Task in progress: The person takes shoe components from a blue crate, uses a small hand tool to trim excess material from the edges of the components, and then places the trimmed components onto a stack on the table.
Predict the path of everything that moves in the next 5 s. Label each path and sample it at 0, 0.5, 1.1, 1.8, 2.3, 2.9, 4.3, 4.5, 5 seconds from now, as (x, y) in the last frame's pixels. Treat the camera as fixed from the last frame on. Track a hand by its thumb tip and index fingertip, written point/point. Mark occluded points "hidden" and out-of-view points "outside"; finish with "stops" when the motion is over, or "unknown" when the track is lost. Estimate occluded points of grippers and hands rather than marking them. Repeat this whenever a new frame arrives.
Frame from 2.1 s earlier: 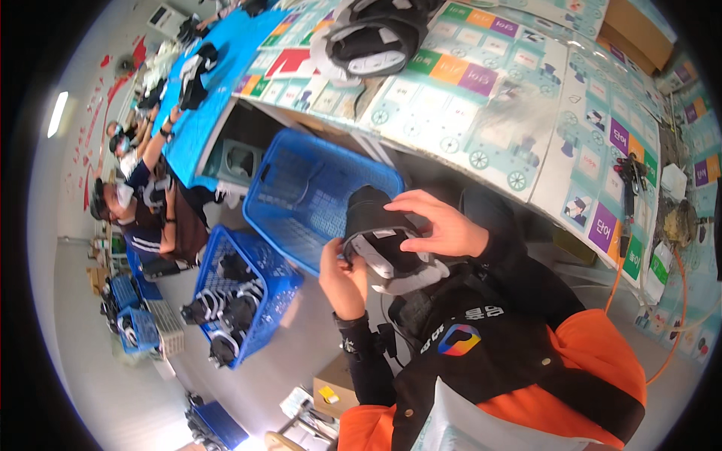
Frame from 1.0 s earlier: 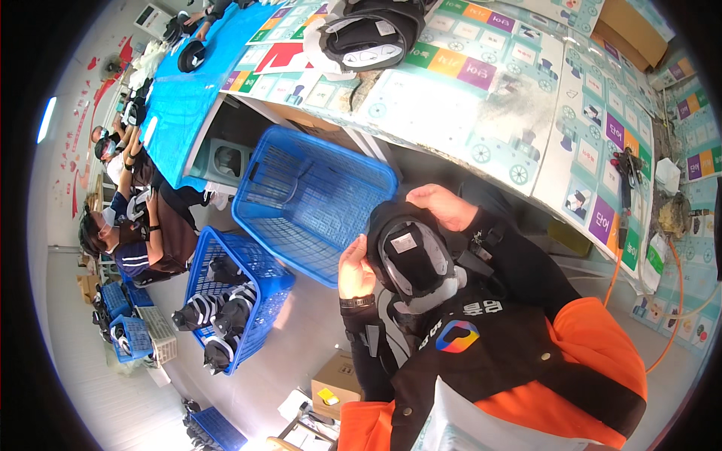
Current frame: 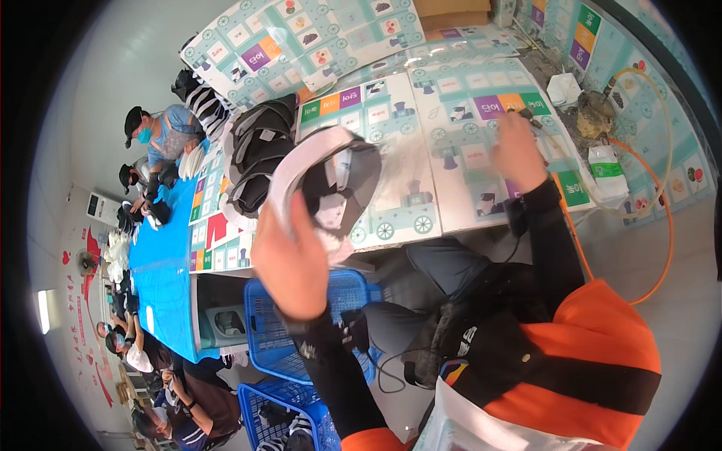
black and grey shoe upper: (327, 192) (402, 142) (397, 150) (392, 156) (394, 155) (401, 152) (128, 277) (146, 258) (146, 258)
black spray gun with red knob and hoses: (526, 124) (488, 135) (437, 173) (421, 178) (426, 195) (442, 168) (507, 136) stops
left hand: (297, 196)/(286, 189) (375, 134)/(361, 142) (372, 146)/(355, 152) (364, 156)/(349, 160) (366, 156)/(350, 159) (372, 154)/(355, 156) (180, 274)/(169, 282) (241, 210)/(221, 196) (222, 195)/(223, 184)
right hand: (498, 146)/(500, 124) (491, 152)/(489, 146) (447, 188)/(444, 187) (438, 189)/(432, 188) (440, 207)/(434, 201) (450, 180)/(446, 177) (475, 154)/(467, 132) (453, 178)/(442, 161) (431, 211)/(419, 202)

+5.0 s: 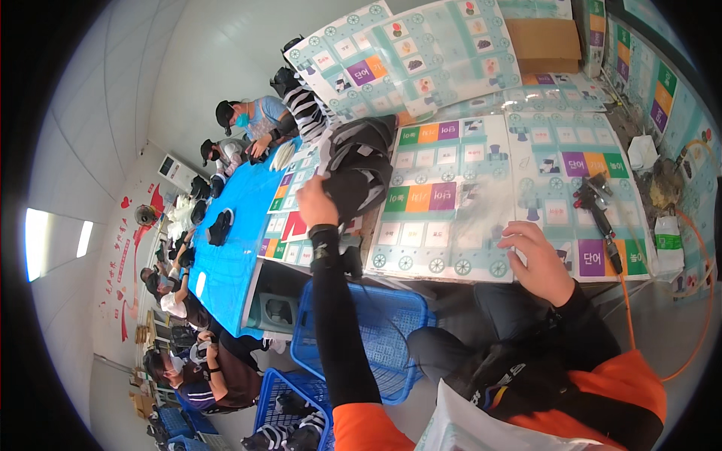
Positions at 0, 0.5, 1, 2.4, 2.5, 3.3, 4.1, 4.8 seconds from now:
black and grey shoe upper: (347, 192) (407, 340) (443, 366) (477, 210) (470, 209) (517, 191) (505, 195) (506, 197)
black spray gun with red knob and hoses: (594, 203) (594, 203) (594, 203) (594, 194) (589, 192) (531, 214) (515, 215) (515, 215)
left hand: (322, 191)/(325, 181) (361, 337)/(356, 327) (402, 359)/(401, 360) (427, 203)/(416, 195) (432, 191)/(421, 187) (478, 189)/(475, 173) (466, 196)/(463, 178) (462, 200)/(460, 180)
right hand: (513, 256)/(506, 245) (414, 338)/(400, 313) (422, 332)/(422, 330) (578, 204)/(585, 185) (582, 201)/(591, 185) (530, 230)/(526, 225) (521, 231)/(517, 229) (520, 233)/(516, 231)

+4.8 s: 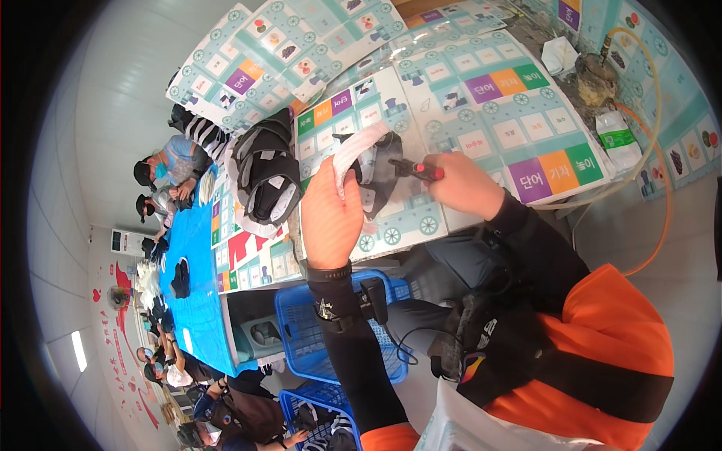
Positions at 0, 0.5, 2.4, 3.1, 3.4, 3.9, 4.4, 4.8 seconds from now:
black and grey shoe upper: (370, 167) (368, 171) (290, 289) (190, 331) stops
black and grey shoe upper: (270, 198) (270, 198) (270, 198) (266, 188) (245, 214) (379, 345) (416, 342) (409, 346)
black spray gun with red knob and hoses: (419, 170) (420, 182) (519, 108) (518, 117) stops
left hand: (352, 178)/(344, 158) (349, 182)/(342, 165) (272, 340)/(271, 328) (280, 191)/(266, 171) (226, 232)/(217, 215) (352, 351)/(342, 343) (375, 346)/(381, 346) (371, 342)/(373, 334)
right hand: (436, 185)/(431, 184) (441, 195)/(434, 195) (526, 121)/(525, 95) (444, 210)/(431, 196) (410, 246)/(394, 238) (370, 324)/(363, 316) (390, 309)/(395, 311) (397, 347)/(365, 337)

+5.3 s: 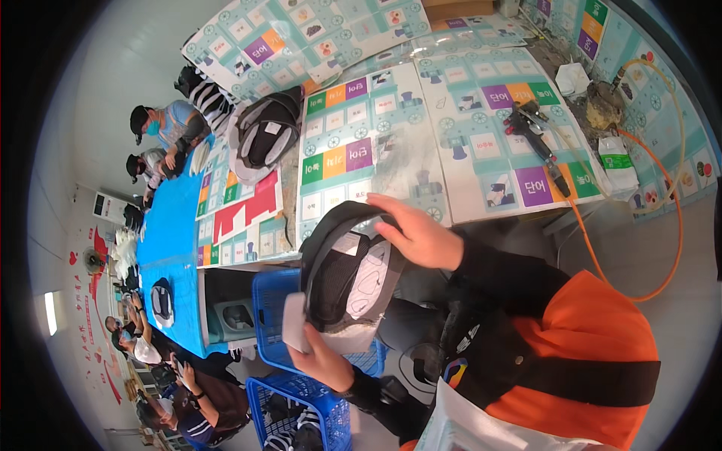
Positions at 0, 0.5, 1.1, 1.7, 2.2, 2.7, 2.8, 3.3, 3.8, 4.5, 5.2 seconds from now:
black and grey shoe upper: (347, 274) (378, 162) (407, 140) (397, 147) (392, 152) (390, 154) (390, 153) (390, 152) (392, 153) (327, 199) (159, 239)
black spray gun with red knob and hoses: (530, 130) (511, 122) (446, 164) (431, 167) (423, 169) (424, 179) (425, 188) (434, 163) (445, 160) (491, 140) (523, 127)
left hand: (303, 326)/(296, 318) (349, 157)/(343, 141) (385, 135)/(379, 128) (371, 146)/(366, 137) (372, 146)/(362, 139) (367, 147)/(358, 141) (368, 149)/(359, 140) (371, 144)/(361, 136) (372, 146)/(363, 138) (293, 229)/(281, 225) (237, 183)/(211, 167)
right hand: (380, 229)/(372, 203) (514, 138)/(520, 125) (462, 175)/(455, 175) (448, 181)/(441, 179) (436, 182)/(435, 182) (440, 193)/(433, 189) (440, 196)/(436, 194) (444, 178)/(444, 175) (455, 172)/(453, 168) (494, 151)/(491, 140) (466, 177)/(457, 160)

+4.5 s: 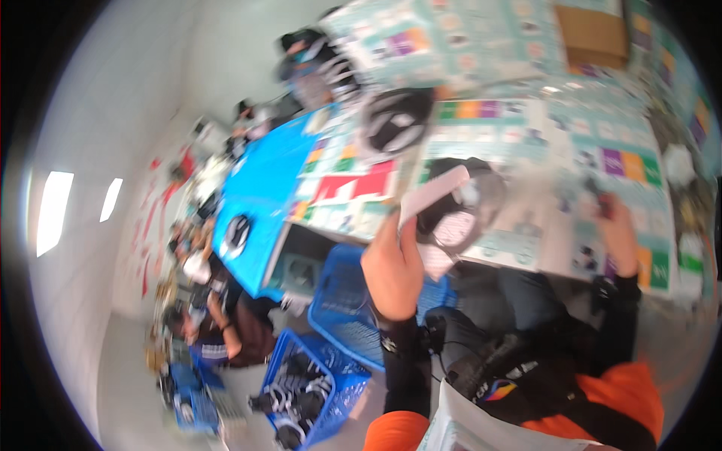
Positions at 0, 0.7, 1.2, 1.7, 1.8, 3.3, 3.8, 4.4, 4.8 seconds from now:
black and grey shoe upper: (453, 209) (265, 179) stops
black and grey shoe upper: (395, 126) (395, 126) (392, 115) (365, 204) (398, 294) (448, 349) (452, 338) (458, 227) (524, 175)
black spray gun with red knob and hoses: (598, 201) (628, 198) (628, 198) (628, 198) (628, 198) (628, 198) (628, 198) (628, 198) (623, 187)
left hand: (409, 221)/(398, 213) (356, 155)/(334, 132) (386, 125)/(384, 110) (318, 219)/(309, 198) (352, 289)/(347, 276) (398, 341)/(408, 341) (407, 330)/(409, 316) (407, 237)/(397, 224) (502, 162)/(490, 153)
right hand: (597, 212)/(598, 199) (567, 228)/(565, 210) (547, 248)/(541, 239) (495, 265)/(487, 251) (453, 286)/(445, 262) (437, 308)/(441, 313) (448, 312)/(421, 300) (554, 212)/(561, 189) (620, 200)/(629, 189)

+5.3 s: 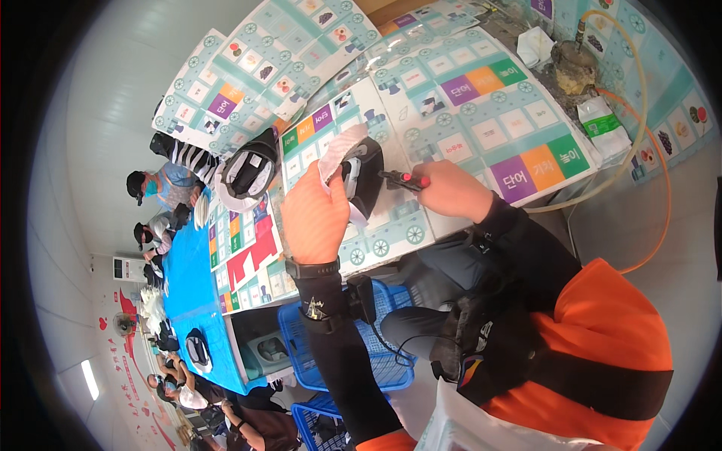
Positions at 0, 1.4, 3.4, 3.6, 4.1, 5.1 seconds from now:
black and grey shoe upper: (355, 173) (346, 187) (333, 196) (293, 253) (184, 288) (184, 288)
black and grey shoe upper: (247, 173) (247, 173) (247, 173) (247, 173) (247, 173) (230, 226)
black spray gun with red knob and hoses: (406, 180) (393, 207) (396, 203) (472, 129) (495, 109) (495, 109)
left hand: (337, 171)/(325, 173) (325, 194)/(314, 184) (312, 208)/(301, 214) (249, 301)/(259, 297) (217, 227)/(192, 224) (206, 229)/(211, 211)
right hand: (423, 193)/(420, 190) (410, 212)/(405, 209) (422, 203)/(416, 193) (479, 136)/(476, 120) (478, 181)/(472, 158) (477, 197)/(472, 192)

